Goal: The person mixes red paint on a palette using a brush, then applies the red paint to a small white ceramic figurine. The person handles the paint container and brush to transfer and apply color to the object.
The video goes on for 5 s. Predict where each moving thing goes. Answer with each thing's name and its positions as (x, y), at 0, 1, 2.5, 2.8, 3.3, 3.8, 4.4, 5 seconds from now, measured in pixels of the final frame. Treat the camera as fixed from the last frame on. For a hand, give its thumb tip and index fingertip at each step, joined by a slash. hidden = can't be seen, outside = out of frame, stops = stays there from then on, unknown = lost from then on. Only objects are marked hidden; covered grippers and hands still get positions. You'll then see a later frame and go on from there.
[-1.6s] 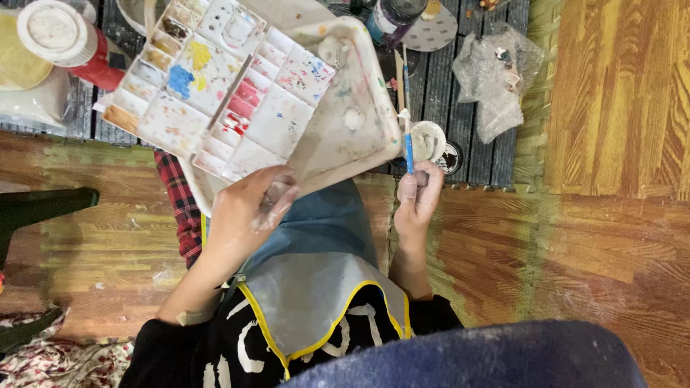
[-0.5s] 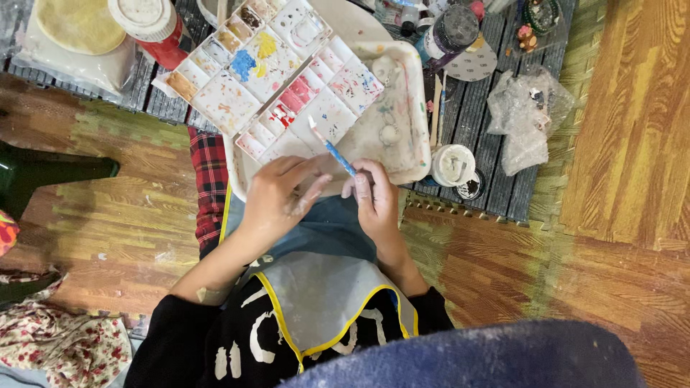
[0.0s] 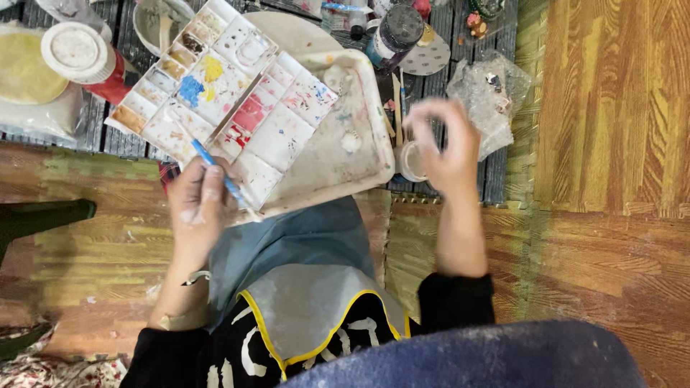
blue-handled palette knife: (205, 155) (396, 165) (396, 157) (401, 167) (355, 151) (356, 141) (337, 153) (216, 145)
white paint jar: (413, 162) (413, 162) (433, 170) (450, 193) (402, 177) (397, 171) (373, 177) (475, 111)
black jar lid: (466, 172) (494, 161) (441, 171) (493, 192) (444, 173) (442, 173) (410, 180) (511, 125)
left hand: (217, 169)/(229, 178) (412, 212)/(401, 182) (415, 203)/(402, 168) (425, 228)/(415, 164) (409, 198)/(378, 151) (397, 173)/(382, 141) (382, 207)/(361, 148) (241, 168)/(243, 166)
right hand: (416, 117)/(415, 114) (468, 170)/(510, 143) (409, 178)/(449, 168) (482, 213)/(480, 180) (453, 181)/(444, 152) (432, 188)/(436, 165) (413, 173)/(395, 154) (483, 132)/(522, 106)

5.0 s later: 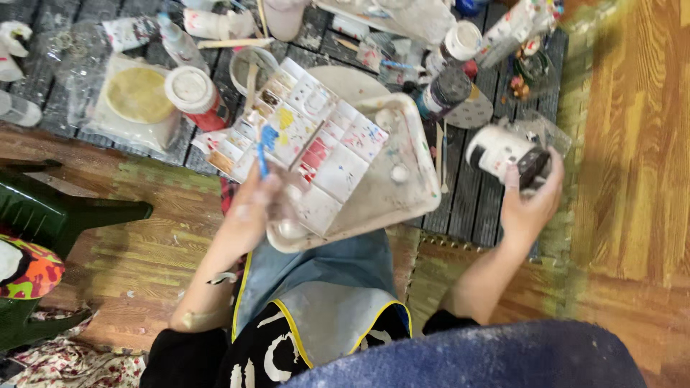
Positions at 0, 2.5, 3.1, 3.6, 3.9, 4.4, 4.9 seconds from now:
blue-handled palette knife: (262, 158) (192, 147) (191, 150) (202, 163) (236, 185) (263, 188) (285, 194)
white paint jar: (498, 152) (458, 164) stops
black jar lid: (533, 168) (482, 161) stops
thin blue paintbrush: hidden hidden hidden hidden (333, 41) (367, 212) (343, 210)
white folding paint palette: (302, 142) (302, 142) (302, 142) (302, 142) (302, 142) (284, 147) (290, 152)
paint-stained white tray: (361, 172) (361, 172) (361, 172) (361, 172) (361, 172) (351, 161) (360, 154)
left hand: (280, 181)/(281, 179) (195, 158)/(214, 159) (195, 159)/(214, 161) (207, 174)/(227, 177) (237, 196)/(256, 197) (261, 204)/(281, 209) (279, 210)/(298, 218)

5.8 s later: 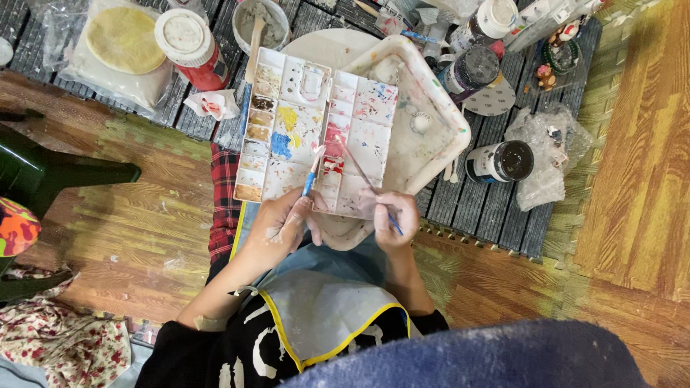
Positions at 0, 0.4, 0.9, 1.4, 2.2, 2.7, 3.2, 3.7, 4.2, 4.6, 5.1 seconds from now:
blue-handled palette knife: (309, 181) (310, 184) (311, 188) (310, 188) (311, 188) (311, 189) (309, 189) (285, 179) stops
thin blue paintbrush: (371, 186) (366, 205) (374, 199) (372, 194) (375, 206) (376, 202) (379, 195) (389, 188) (384, 186) (385, 186) (410, 187)
left hand: (306, 200)/(322, 207) (311, 202)/(312, 203) (312, 204)/(311, 192) (308, 205)/(310, 191) (306, 204)/(307, 185) (306, 205)/(306, 186) (303, 207)/(304, 186) (285, 193)/(291, 177) stops
right hand: (380, 207)/(383, 200) (373, 216)/(378, 210) (383, 214)/(388, 207) (382, 211)/(385, 205) (385, 220)/(387, 217) (387, 215)/(388, 214) (386, 210)/(390, 205) (409, 196)/(405, 192) (405, 195)/(393, 192) (404, 195)/(397, 193) (430, 198)/(425, 192)

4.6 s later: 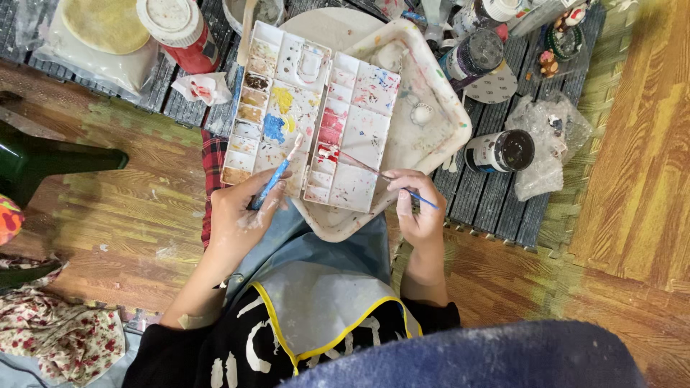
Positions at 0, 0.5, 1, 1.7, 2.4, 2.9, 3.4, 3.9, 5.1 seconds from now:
blue-handled palette knife: (280, 171) (281, 173) (301, 181) (303, 184) (305, 184) (302, 176) (303, 175) (302, 176) (301, 181)
thin blue paintbrush: (384, 177) (409, 178) (382, 199) (380, 197) (379, 203) (366, 210) (373, 202) (374, 197) (375, 203)
left hand: (280, 185)/(285, 169) (283, 188)/(287, 172) (300, 196)/(302, 180) (301, 200)/(302, 182) (302, 197)/(298, 176) (296, 189)/(291, 176) (296, 188)/(290, 174) (296, 189)/(291, 176) (293, 193)/(296, 188)
right hand: (402, 187)/(396, 184) (430, 189)/(424, 184) (391, 215)/(407, 209) (388, 208)/(403, 208) (385, 213)/(397, 216) (369, 214)/(381, 220) (376, 208)/(386, 214) (376, 204)/(387, 212) (381, 212)/(392, 214)

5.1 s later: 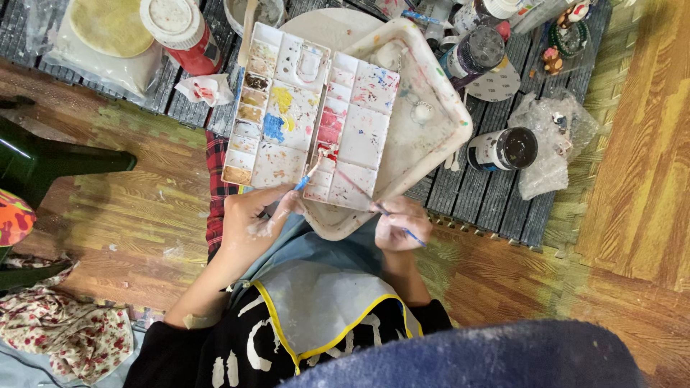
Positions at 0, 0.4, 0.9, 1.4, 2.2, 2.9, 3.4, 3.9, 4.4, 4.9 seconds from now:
blue-handled palette knife: (303, 182) (304, 187) (305, 189) (305, 189) (190, 141) hidden hidden hidden hidden hidden
thin blue paintbrush: (376, 205) (375, 203) (380, 198) (381, 199) (382, 181) (364, 172) (369, 164) stops
left hand: (294, 194)/(298, 190) (293, 196)/(302, 200) (294, 198)/(308, 195) (292, 196)/(309, 198) (189, 150)/(188, 146) (250, 97)/(240, 78) (252, 107)/(236, 88) (220, 138)/(205, 122) (289, 197)/(291, 181) (288, 193)/(292, 179)
right hand: (382, 213)/(394, 215) (378, 211)/(390, 214) (386, 212)/(398, 212) (386, 211)/(396, 213) (388, 189)/(401, 186) (369, 178)/(378, 173) (368, 167)/(374, 163) (372, 160)/(376, 158) (370, 157)/(374, 155) (367, 162)/(370, 158)

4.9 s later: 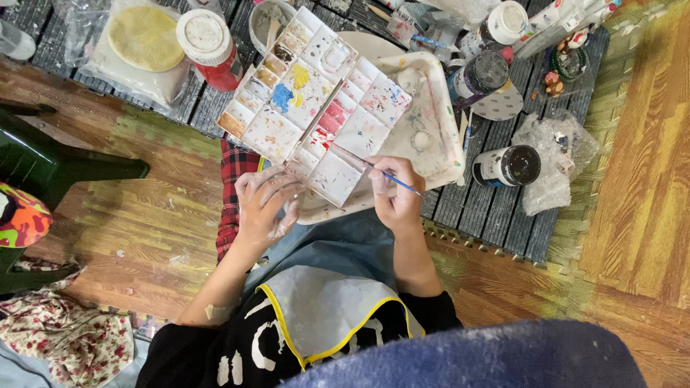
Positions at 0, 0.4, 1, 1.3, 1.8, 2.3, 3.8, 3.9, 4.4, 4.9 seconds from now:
thin blue paintbrush: (374, 167) (378, 169) (275, 171) (214, 183) (201, 200) (294, 195) (307, 191) stops
small clear spray bottle: outside outside outside outside (237, 16) hidden hidden hidden hidden hidden
left hand: (300, 197)/(304, 182) (297, 196)/(296, 186) (272, 179)/(280, 177) (218, 187)/(223, 190) (207, 204)/(209, 207) (300, 202)/(293, 201) (310, 190)/(302, 192) stops
right hand: (376, 168)/(379, 165) (375, 170)/(382, 168) (301, 196)/(291, 183) (276, 75)/(270, 42) (251, 35)/(237, 5) unknown

